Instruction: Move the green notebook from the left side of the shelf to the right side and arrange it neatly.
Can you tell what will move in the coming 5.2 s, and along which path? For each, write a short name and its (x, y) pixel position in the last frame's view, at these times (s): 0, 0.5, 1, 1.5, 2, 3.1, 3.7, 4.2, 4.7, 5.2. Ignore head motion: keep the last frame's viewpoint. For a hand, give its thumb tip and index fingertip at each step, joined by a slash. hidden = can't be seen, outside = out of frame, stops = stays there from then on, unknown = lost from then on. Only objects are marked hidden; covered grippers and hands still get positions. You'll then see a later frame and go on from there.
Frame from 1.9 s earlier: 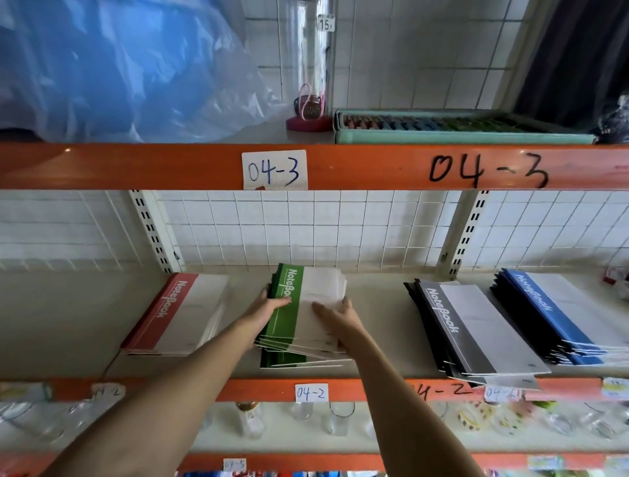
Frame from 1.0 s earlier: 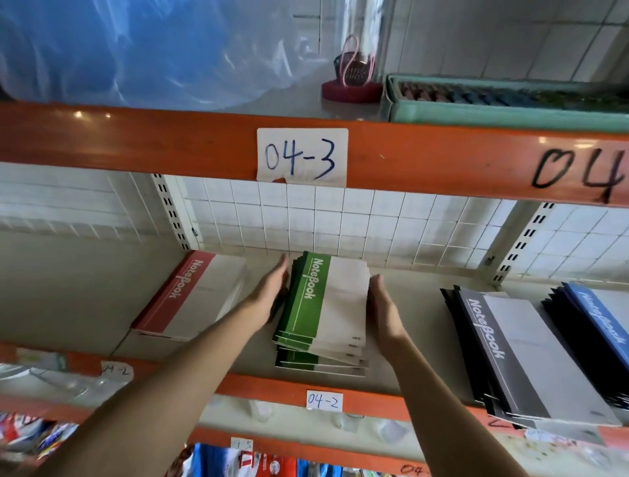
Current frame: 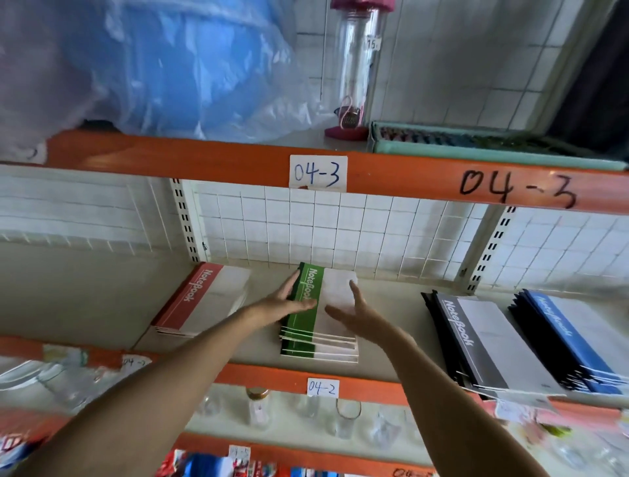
stack of green notebooks: (320, 310) (323, 311) (325, 309) (323, 307) (324, 295) (324, 289) (316, 304) (321, 304) (320, 308) (316, 320)
left hand: (318, 304)/(299, 272) (295, 360)/(311, 297) (293, 359)/(312, 289) (297, 359)/(311, 288) (304, 348)/(311, 280) (291, 336)/(309, 278) (320, 347)/(307, 291) (310, 290)/(292, 285) (307, 295)/(294, 287) (299, 309)/(297, 296)
right hand: (326, 312)/(349, 284) (324, 367)/(333, 301) (329, 364)/(333, 299) (331, 371)/(333, 292) (334, 351)/(336, 283) (331, 341)/(335, 282) (318, 354)/(334, 298) (326, 294)/(351, 295) (331, 298)/(340, 308) (325, 313)/(340, 320)

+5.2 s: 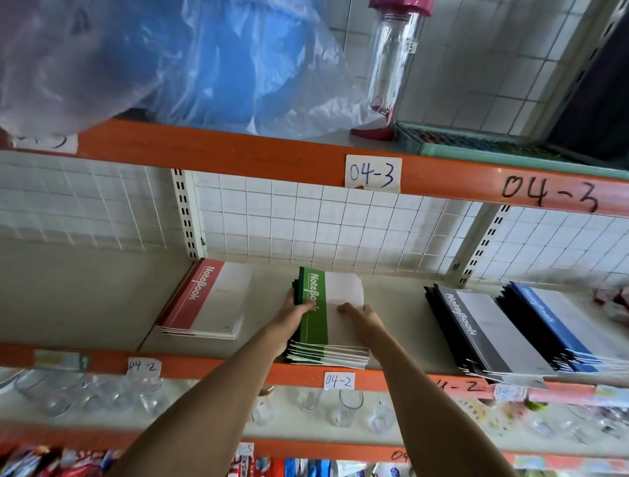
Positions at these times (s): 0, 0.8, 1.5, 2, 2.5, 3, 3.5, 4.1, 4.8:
stack of green notebooks: (328, 314) (327, 312) (329, 309) (328, 309) (328, 310) (329, 308) (332, 299) (331, 303) (331, 304)
left hand: (313, 304)/(308, 291) (308, 271)/(304, 280) (319, 293)/(300, 266) (320, 300)/(302, 271) (302, 363)/(319, 295) (303, 361)/(318, 289) (309, 354)/(319, 279) (302, 352)/(320, 290) (297, 351)/(318, 287)
right hand: (338, 307)/(350, 313) (356, 281)/(347, 287) (338, 298)/(345, 286) (335, 318)/(356, 294) (334, 361)/(352, 297) (335, 363)/(354, 290) (332, 354)/(355, 281) (336, 355)/(352, 289) (337, 359)/(354, 289)

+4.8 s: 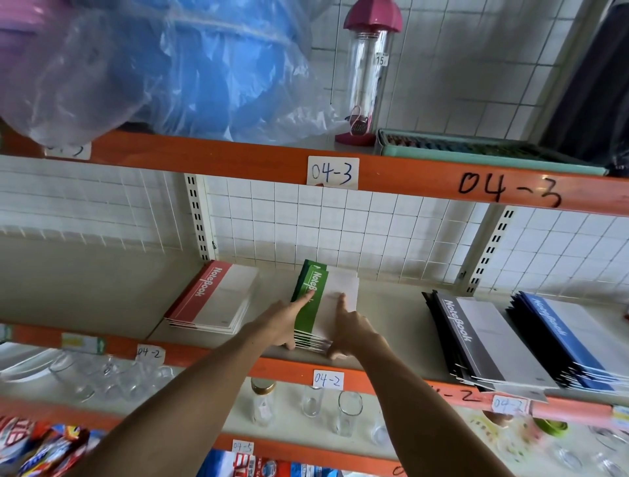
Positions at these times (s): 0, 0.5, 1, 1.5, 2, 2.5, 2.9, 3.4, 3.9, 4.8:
left hand: (289, 348)/(312, 288) (282, 345)/(313, 290) (289, 343)/(313, 290) (297, 352)/(312, 281) (307, 353)/(311, 289) (311, 355)/(312, 289) (311, 282)/(298, 267) (310, 277)/(300, 261) (306, 276)/(303, 262) (306, 276)/(305, 269)
right hand: (326, 358)/(347, 291) (330, 360)/(345, 293) (338, 360)/(345, 290) (328, 360)/(342, 289) (325, 351)/(334, 294) (317, 343)/(336, 290) (334, 298)/(345, 276) (326, 285)/(347, 274) (336, 286)/(353, 273) (338, 281)/(351, 270)

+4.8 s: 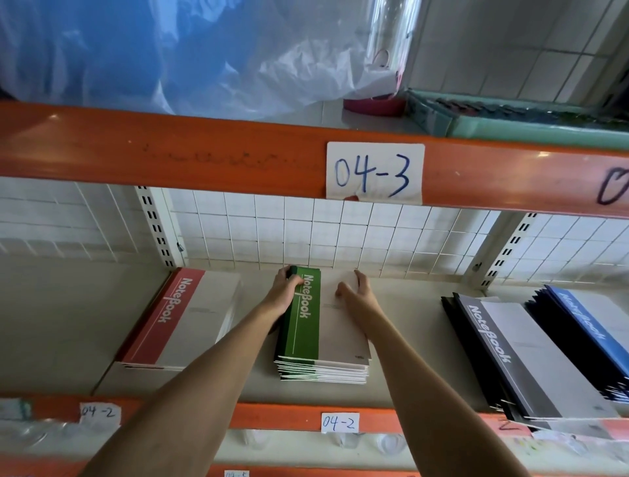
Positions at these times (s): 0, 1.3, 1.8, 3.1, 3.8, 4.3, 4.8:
left hand: (299, 282)/(297, 273) (310, 289)/(291, 279) (296, 389)/(312, 297) (307, 310)/(292, 288) (294, 274)/(307, 294) (286, 269)/(309, 292) (280, 279)/(311, 299)
right hand: (340, 288)/(354, 272) (334, 308)/(343, 296) (331, 399)/(346, 301) (324, 333)/(348, 293) (344, 285)/(340, 294) (362, 283)/(338, 296) (366, 286)/(331, 297)

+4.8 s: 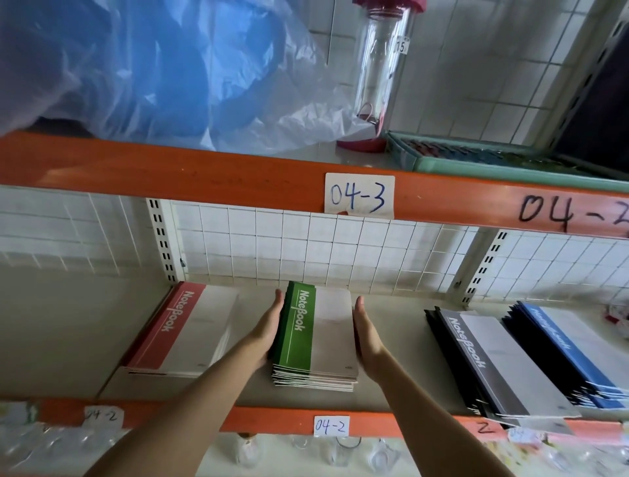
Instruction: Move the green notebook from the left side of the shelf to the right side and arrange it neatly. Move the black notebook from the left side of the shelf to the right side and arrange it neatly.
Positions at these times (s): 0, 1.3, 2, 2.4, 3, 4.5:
stack of black notebooks: (498, 367) (498, 367) (498, 367) (498, 367) (498, 367) (458, 353)
left hand: (278, 291)/(306, 310) (281, 302)/(291, 294) (296, 304)/(292, 294) (310, 288)/(297, 273) (489, 310)/(461, 289) (406, 310)/(390, 298)
right hand: (357, 298)/(325, 309) (368, 310)/(351, 306) (351, 310)/(341, 311) (369, 303)/(362, 302) (526, 306)/(506, 297) (497, 324)/(472, 301)

